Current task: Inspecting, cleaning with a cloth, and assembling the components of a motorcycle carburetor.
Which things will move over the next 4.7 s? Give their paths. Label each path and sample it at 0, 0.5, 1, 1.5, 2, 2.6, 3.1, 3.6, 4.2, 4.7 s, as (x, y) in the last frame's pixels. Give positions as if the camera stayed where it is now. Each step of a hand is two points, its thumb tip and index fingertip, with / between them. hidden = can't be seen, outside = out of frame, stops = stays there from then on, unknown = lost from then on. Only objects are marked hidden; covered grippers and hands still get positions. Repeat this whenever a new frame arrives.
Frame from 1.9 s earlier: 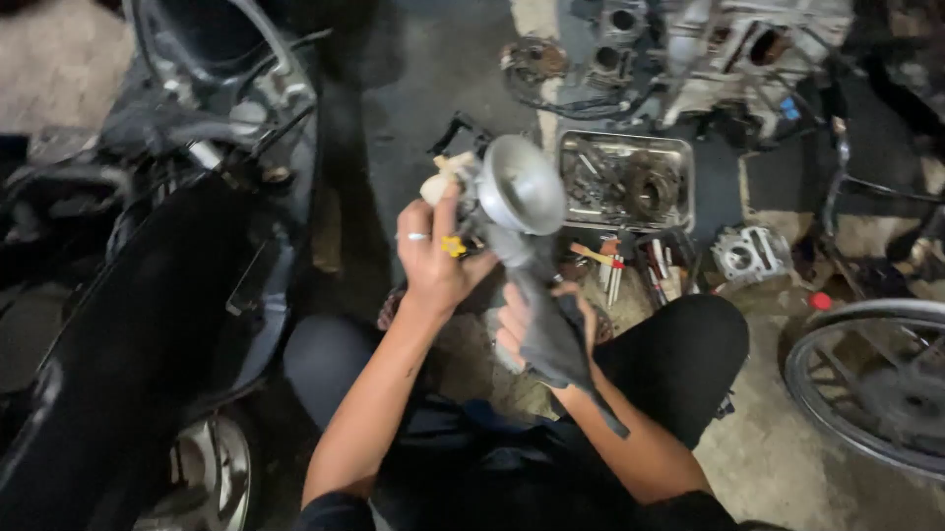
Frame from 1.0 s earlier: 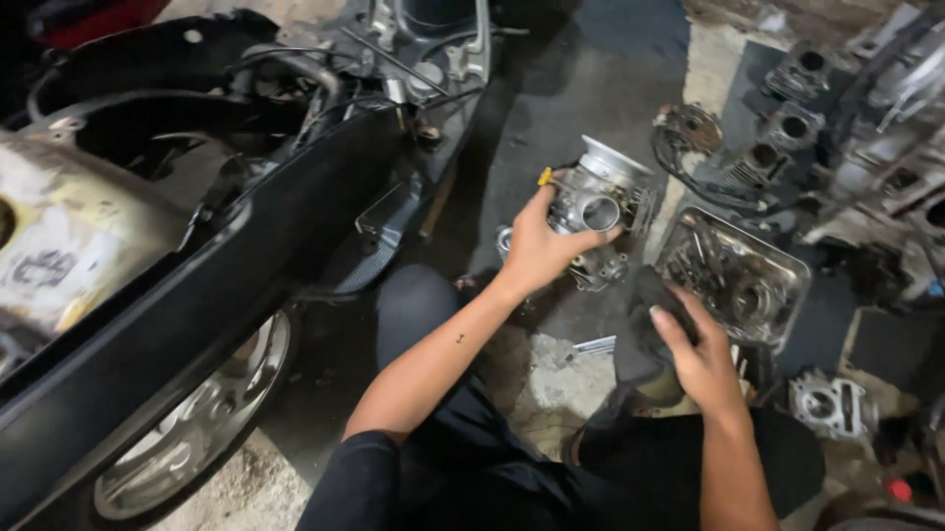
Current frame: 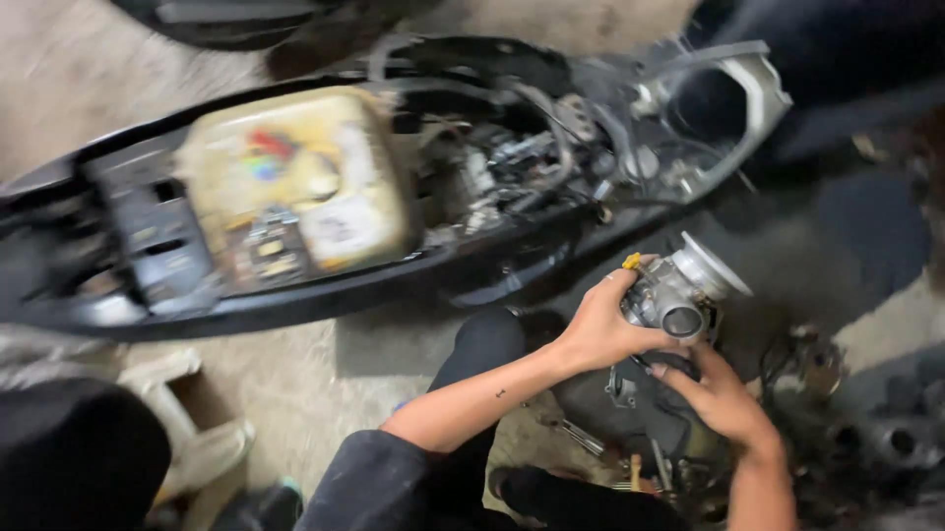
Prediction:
silver carburetor with flared intake: (679, 295) (413, 162) (215, 165) (237, 162) (249, 179) (220, 177) (223, 168) stops
dark gray cleaning cloth: (667, 401) (534, 315) (329, 280) (318, 284) (397, 267) (607, 246) (626, 226) (627, 191) (609, 149) (568, 138)
throttle slide with needle, spring and cap: hidden hidden hidden hidden hidden hidden hidden hidden (542, 151) (523, 106)
left hand: (684, 341)/(665, 270) (447, 213)/(366, 136) (255, 210)/(168, 157) (270, 202)/(182, 168) (293, 210)/(205, 185) (276, 235)/(165, 208) (391, 189)/(364, 184) (589, 202)/(567, 162) (540, 145)/(539, 161) (521, 86)/(531, 121)
right hand: (656, 364)/(658, 327) (471, 291)/(464, 250) (223, 256)/(292, 237) (237, 228)/(290, 211) (339, 238)/(359, 224) (569, 195)/(575, 195) (597, 201)/(613, 187) (584, 155)/(606, 174) (627, 98)/(600, 115) (560, 146)/(566, 106)

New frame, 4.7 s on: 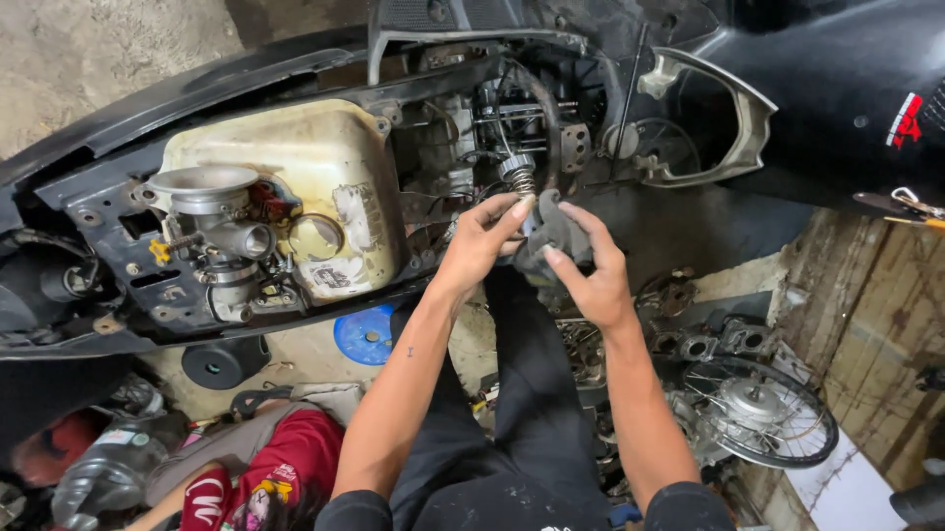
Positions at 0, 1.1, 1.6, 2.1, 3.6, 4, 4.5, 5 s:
dark gray cleaning cloth: (555, 243) (560, 236) (555, 226) (579, 231) (523, 230) (537, 229) (554, 236) (553, 210)
throttle slide with needle, spring and cap: (526, 199) (545, 192) (544, 181) (530, 192) (550, 192) (559, 191) (561, 184) (548, 178)
left hand: (530, 202)/(529, 195) (546, 183)/(550, 185) (545, 180)/(554, 181) (525, 183)/(537, 183) (523, 206)/(530, 195) (535, 200)/(533, 195) (544, 226)/(546, 207) (556, 193)/(550, 175)
right hand: (546, 250)/(564, 205) (565, 198)/(568, 192) (552, 207)/(561, 187) (639, 221)/(613, 197) (560, 198)/(545, 188) (552, 191)/(574, 177) (561, 210)/(572, 178) (568, 192)/(547, 190)

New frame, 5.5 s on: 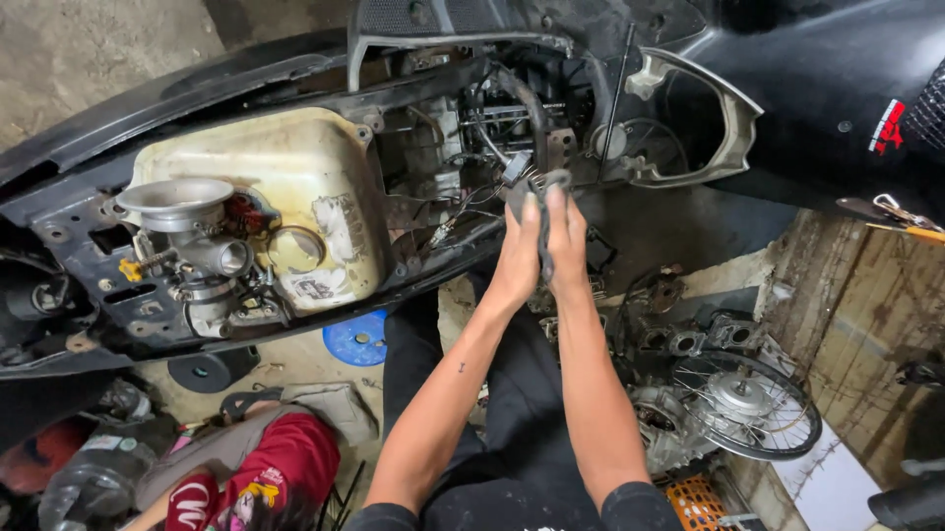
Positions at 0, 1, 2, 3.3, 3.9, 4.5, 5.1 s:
dark gray cleaning cloth: (537, 209) (539, 213) (550, 215) (580, 191) (536, 176) (549, 183) (549, 197)
left hand: (538, 196)/(528, 167) (506, 198)/(527, 189) (538, 151)/(545, 171) (507, 143)/(539, 158) (514, 136)/(532, 131) (529, 161)/(525, 143) (514, 197)/(499, 166)
right hand: (550, 193)/(538, 186) (551, 201)/(540, 180) (554, 194)/(544, 178) (600, 191)/(595, 157) (507, 201)/(530, 155) (561, 154)/(539, 157) (543, 197)/(553, 178)

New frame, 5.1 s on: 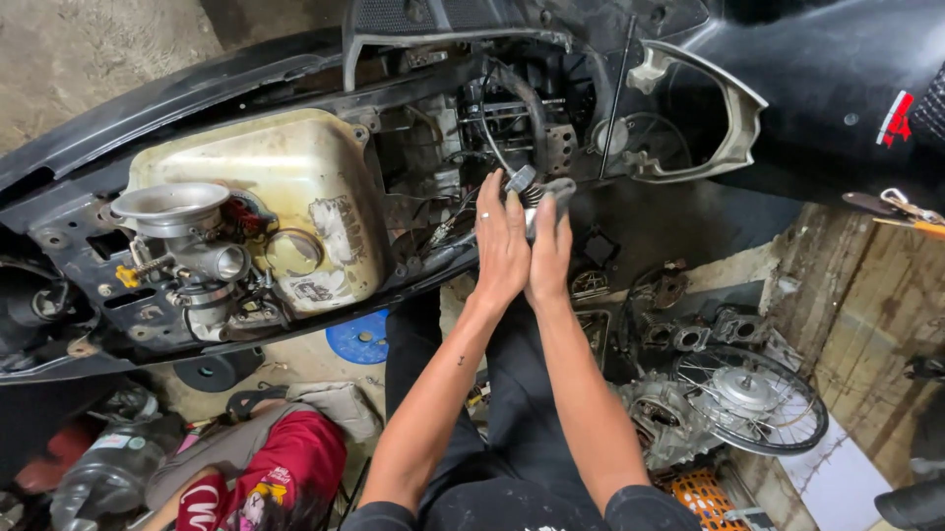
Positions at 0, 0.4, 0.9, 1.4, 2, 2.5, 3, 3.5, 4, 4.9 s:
dark gray cleaning cloth: (549, 199) (517, 213) (524, 257) (535, 272) (542, 260) (554, 249) (553, 251) (554, 246) (547, 247) (546, 249)
throttle slide with needle, spring and cap: (532, 201) (538, 198) (529, 218) (532, 205) (544, 192) (549, 190) (549, 193) (546, 176) (544, 178) (545, 186)
left hand: (514, 201)/(499, 169) (533, 250)/(520, 257) (551, 172)/(544, 178) (519, 144)/(535, 166) (520, 136)/(543, 152) (520, 142)/(546, 155) (516, 136)/(544, 158) (515, 115)/(545, 134) (508, 119)/(539, 139) (514, 125)/(542, 151)
right hand: (544, 199)/(553, 179) (562, 197)/(554, 184) (543, 201)/(520, 197) (553, 237)/(546, 222) (547, 230)/(537, 225) (549, 229)/(548, 228) (556, 234)/(554, 246) (562, 224)/(556, 217) (549, 229)/(547, 235) (546, 228)/(548, 237)

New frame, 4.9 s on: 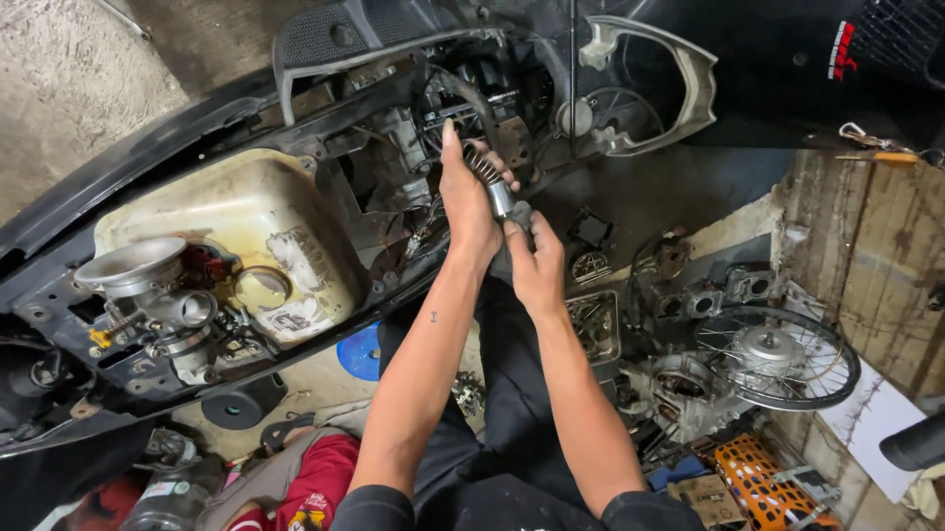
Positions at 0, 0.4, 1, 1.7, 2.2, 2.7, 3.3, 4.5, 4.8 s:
dark gray cleaning cloth: (512, 243) (519, 265) (514, 257) (884, 401) outside hidden hidden hidden hidden
throttle slide with needle, spring and cap: (493, 183) (498, 181) (498, 182) (498, 180) (504, 183) (496, 179) (488, 188) (472, 193) (469, 193)
left hand: (449, 130)/(485, 149) (451, 129)/(489, 145) (455, 124)/(490, 145) (463, 116)/(493, 142) (467, 122)/(497, 152) (455, 119)/(485, 145) (467, 116)/(499, 131) (196, 319)/(127, 317) (203, 329)/(48, 310)
right hand: (508, 223)/(513, 231) (524, 239)/(526, 246) (506, 237)/(508, 233) outside outside unknown

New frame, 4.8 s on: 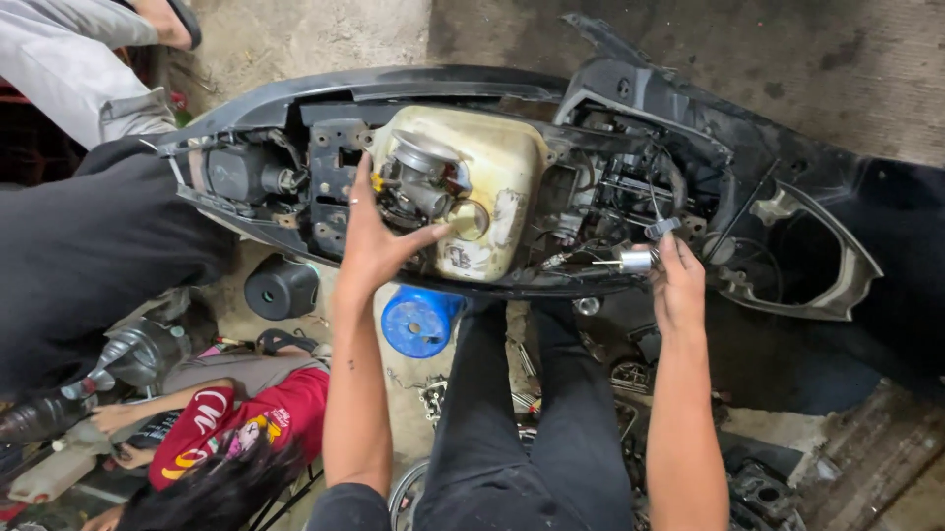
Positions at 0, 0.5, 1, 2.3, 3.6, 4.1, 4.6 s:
silver carburetor with flared intake: (419, 183) (412, 176) (409, 212) (608, 238) (613, 222) (609, 219) (614, 227)
throttle slide with needle, spring and cap: (644, 257) (643, 257) (657, 262) (693, 252) (678, 257) (677, 256) (689, 253)
left hand: (449, 227)/(360, 148) (440, 203)/(362, 149) (432, 254)/(375, 187) (626, 249)/(587, 221) (631, 255)/(585, 217) (634, 249)/(583, 216) (638, 253)/(597, 212)
right hand: (664, 235)/(655, 234) (666, 236)/(656, 233) (677, 237)/(683, 220) (701, 267)/(701, 239) (699, 268)/(696, 240) (695, 268)/(694, 250) (709, 261)/(706, 244)

